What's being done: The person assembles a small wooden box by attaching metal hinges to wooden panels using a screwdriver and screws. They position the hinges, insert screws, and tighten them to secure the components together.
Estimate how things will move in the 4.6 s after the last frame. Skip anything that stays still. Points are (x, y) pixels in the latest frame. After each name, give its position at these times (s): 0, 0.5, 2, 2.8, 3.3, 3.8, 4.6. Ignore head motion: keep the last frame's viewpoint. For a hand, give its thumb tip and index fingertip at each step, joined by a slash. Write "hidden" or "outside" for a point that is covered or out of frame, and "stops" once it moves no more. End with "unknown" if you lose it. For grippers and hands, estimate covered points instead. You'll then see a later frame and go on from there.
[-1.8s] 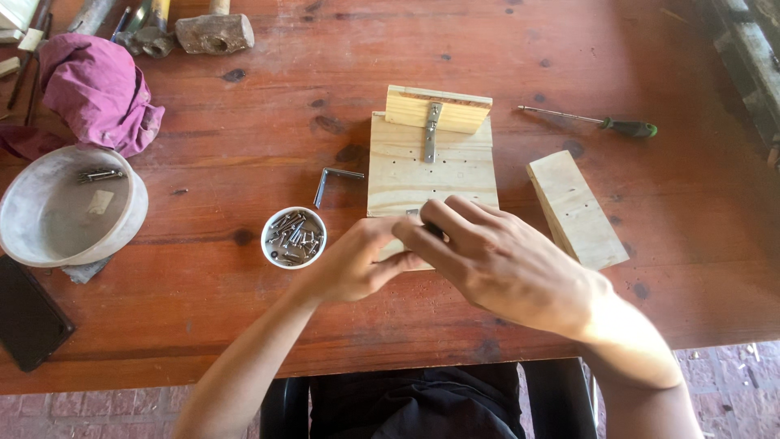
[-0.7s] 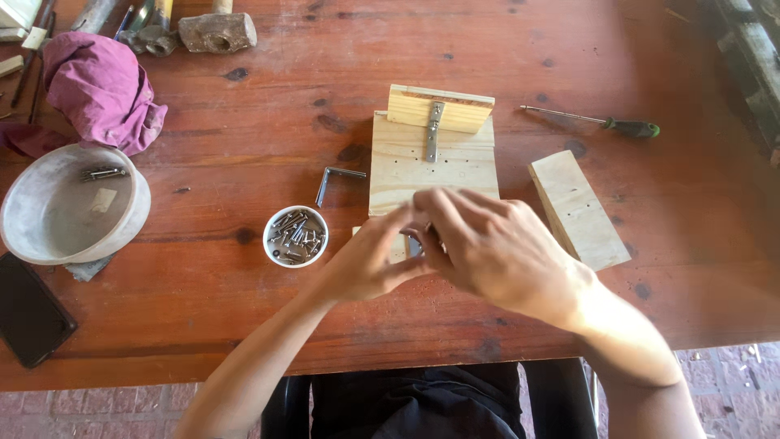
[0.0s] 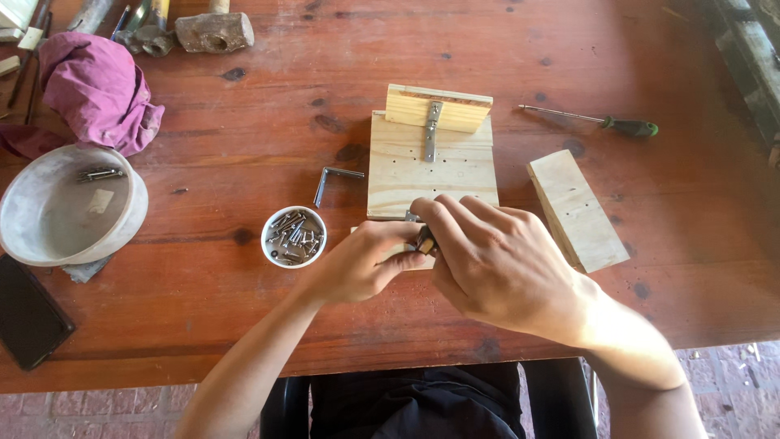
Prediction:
black and yellow screwdriver: (425, 241) (432, 226) hidden (431, 249) (428, 249) (431, 249) (436, 230)
left hand: (431, 260)/(423, 262) (427, 257)/(431, 246) (424, 262)/(423, 229) (440, 266)/(437, 249) (427, 265)/(429, 263) (436, 268)/(441, 245) (438, 268)/(428, 218)
right hand: (431, 251)/(421, 218) (424, 255)/(403, 231) (401, 240)/(410, 217) (427, 262)/(426, 230) (415, 256)/(418, 223) (421, 257)/(425, 225) (424, 235)/(425, 214)

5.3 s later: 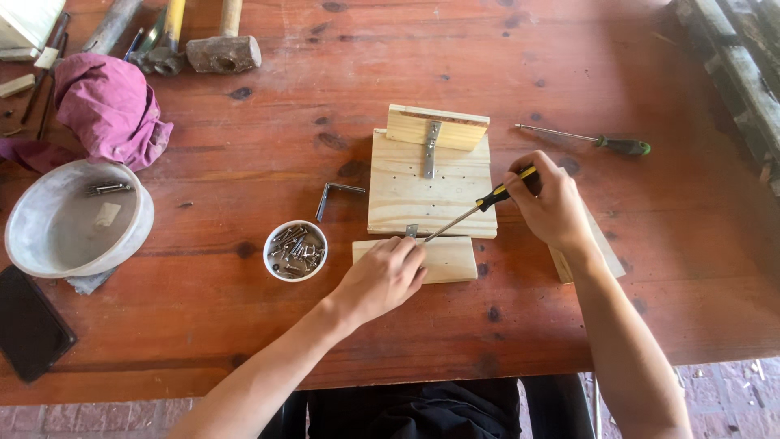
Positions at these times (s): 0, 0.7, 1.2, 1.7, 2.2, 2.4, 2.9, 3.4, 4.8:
metal angle bracket: (412, 237) (412, 237) (412, 237) (407, 252) (341, 202) (327, 200) (323, 188) hidden (321, 184)
small wooden panel: (436, 128) (436, 128) (436, 128) (436, 128) (436, 128) (436, 128) (436, 128) (436, 128) (429, 202)
metal angle bracket: (430, 148) (430, 148) (430, 148) (430, 148) (430, 148) (430, 148) (430, 148) (430, 148) (415, 201)
left hand: (426, 272)/(422, 261) (370, 262)/(364, 256) (317, 256)/(316, 245) (343, 212)/(345, 205) (314, 190)/(333, 177) (316, 193)/(330, 178) (327, 201)/(331, 173) (352, 202)/(361, 185) (414, 220)/(394, 176)
right hand: (508, 179)/(510, 171) (493, 195)/(496, 177) (486, 202)/(494, 180) (408, 231)/(405, 223) (369, 193)/(372, 185) (354, 191)/(360, 182) (347, 192)/(355, 175) (387, 205)/(397, 196) (429, 237)/(436, 217)

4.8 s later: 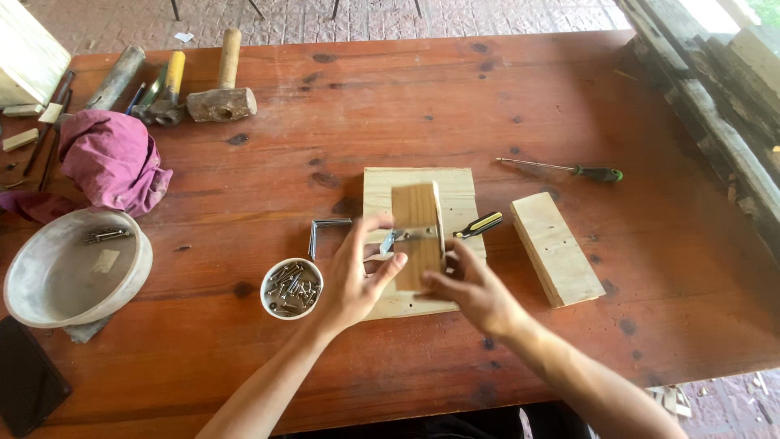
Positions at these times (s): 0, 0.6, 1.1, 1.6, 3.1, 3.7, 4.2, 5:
black and yellow screwdriver: (463, 233) (463, 235) (499, 200) (428, 240) (419, 244) (419, 250) (400, 226) (394, 245)
small wooden panel: (417, 237) (398, 281) (406, 286) stops
metal angle bracket: (403, 235) (396, 274) (405, 279) (404, 279) (400, 285) stops
left hand: (404, 254)/(383, 213) (396, 260)/(405, 254) (405, 269)/(403, 263) (402, 266)/(401, 261) (411, 261)/(416, 250) (410, 265)/(405, 262) (402, 256)/(407, 251) (405, 255)/(395, 258)
right hand: (419, 270)/(424, 250) (491, 248)/(481, 219) (504, 212)/(507, 192) (417, 249)/(432, 222) (394, 246)/(435, 248) (398, 255)/(419, 244) (392, 232)/(402, 220) (392, 254)/(405, 243)

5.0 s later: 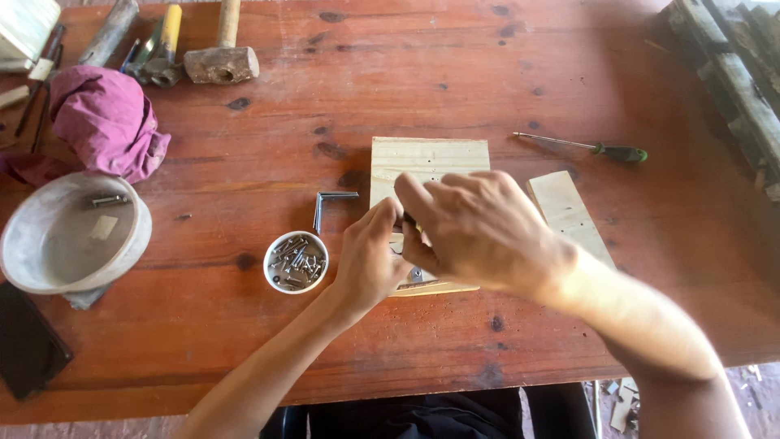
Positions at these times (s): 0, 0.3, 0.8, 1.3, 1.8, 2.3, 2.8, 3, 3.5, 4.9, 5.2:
black and yellow screwdriver: (409, 221) (415, 213) (424, 202) (418, 205) (413, 209) (409, 213) (405, 217) (408, 213) hidden (420, 213) (420, 214)
left hand: (420, 231)/(409, 234) (426, 232)/(414, 237) (423, 233)/(416, 238) (417, 228)/(409, 229) (425, 229)/(420, 227) (408, 233)/(404, 237) (406, 238)/(401, 232) (410, 233)/(400, 227) (419, 239)/(408, 230) (432, 235)/(416, 228) (427, 239)/(426, 227)
right hand: (409, 230)/(423, 219) (400, 206)/(438, 211) (411, 208)/(425, 203) (389, 202)/(418, 204) (413, 205)/(427, 205) (377, 210)/(414, 208) (390, 214)/(398, 211) (400, 230)/(405, 206) (396, 219)/(420, 222) (393, 226)/(433, 197) (399, 217)/(414, 214)

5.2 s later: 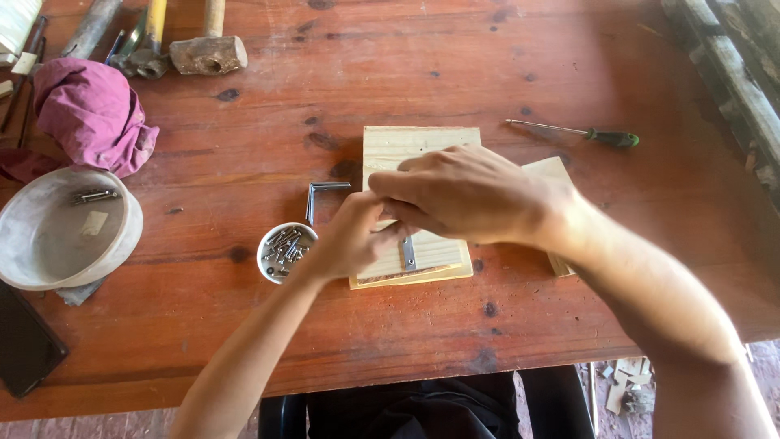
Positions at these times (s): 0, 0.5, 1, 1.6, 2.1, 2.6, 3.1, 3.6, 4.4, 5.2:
black and yellow screwdriver: (409, 202) (409, 204) (409, 205) (408, 210) (408, 214) (405, 210) (402, 205) (400, 201) (407, 220) (453, 220)
left hand: (418, 228)/(416, 215) (423, 222)/(413, 218) (416, 222)/(418, 193) (419, 225)/(414, 214) (410, 220)/(419, 204) (430, 228)/(415, 202) (424, 227)/(401, 208) (424, 234)/(404, 209) (425, 236)/(419, 227) (404, 242)/(402, 235)
right hand: (387, 205)/(403, 202) (395, 202)/(442, 187) (409, 218)/(400, 195) (414, 200)/(398, 202) (422, 189)/(415, 196) (402, 198)/(422, 191) (383, 208)/(418, 182) (381, 224)/(410, 181) (405, 243)/(411, 200) (465, 210)/(472, 203)

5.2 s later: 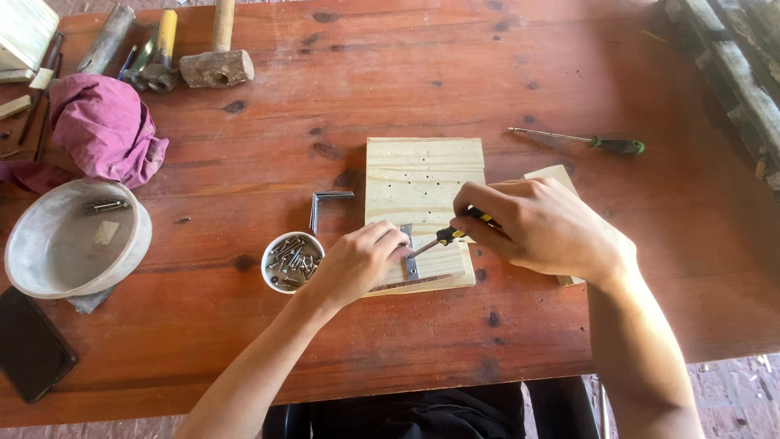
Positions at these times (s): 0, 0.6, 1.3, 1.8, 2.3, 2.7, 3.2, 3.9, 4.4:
black and yellow screwdriver: (451, 233) (472, 219) (444, 243) (430, 225) (423, 229) (422, 236) hidden hidden hidden
left hand: (405, 253)/(403, 245) (306, 264)/(310, 255) (423, 264)/(432, 242) (436, 254)/(435, 252) (430, 254)/(424, 255) (428, 250)/(420, 252) (421, 257)/(414, 252) (414, 249)/(412, 256) (427, 256)/(411, 252)
right hand: (462, 223)/(470, 217) (485, 211)/(480, 194) (433, 248)/(440, 233) (418, 236)/(437, 224) (409, 226)/(433, 229) (405, 232)/(422, 233) (407, 218)/(429, 231) (386, 220)/(442, 236) (399, 221)/(421, 233)

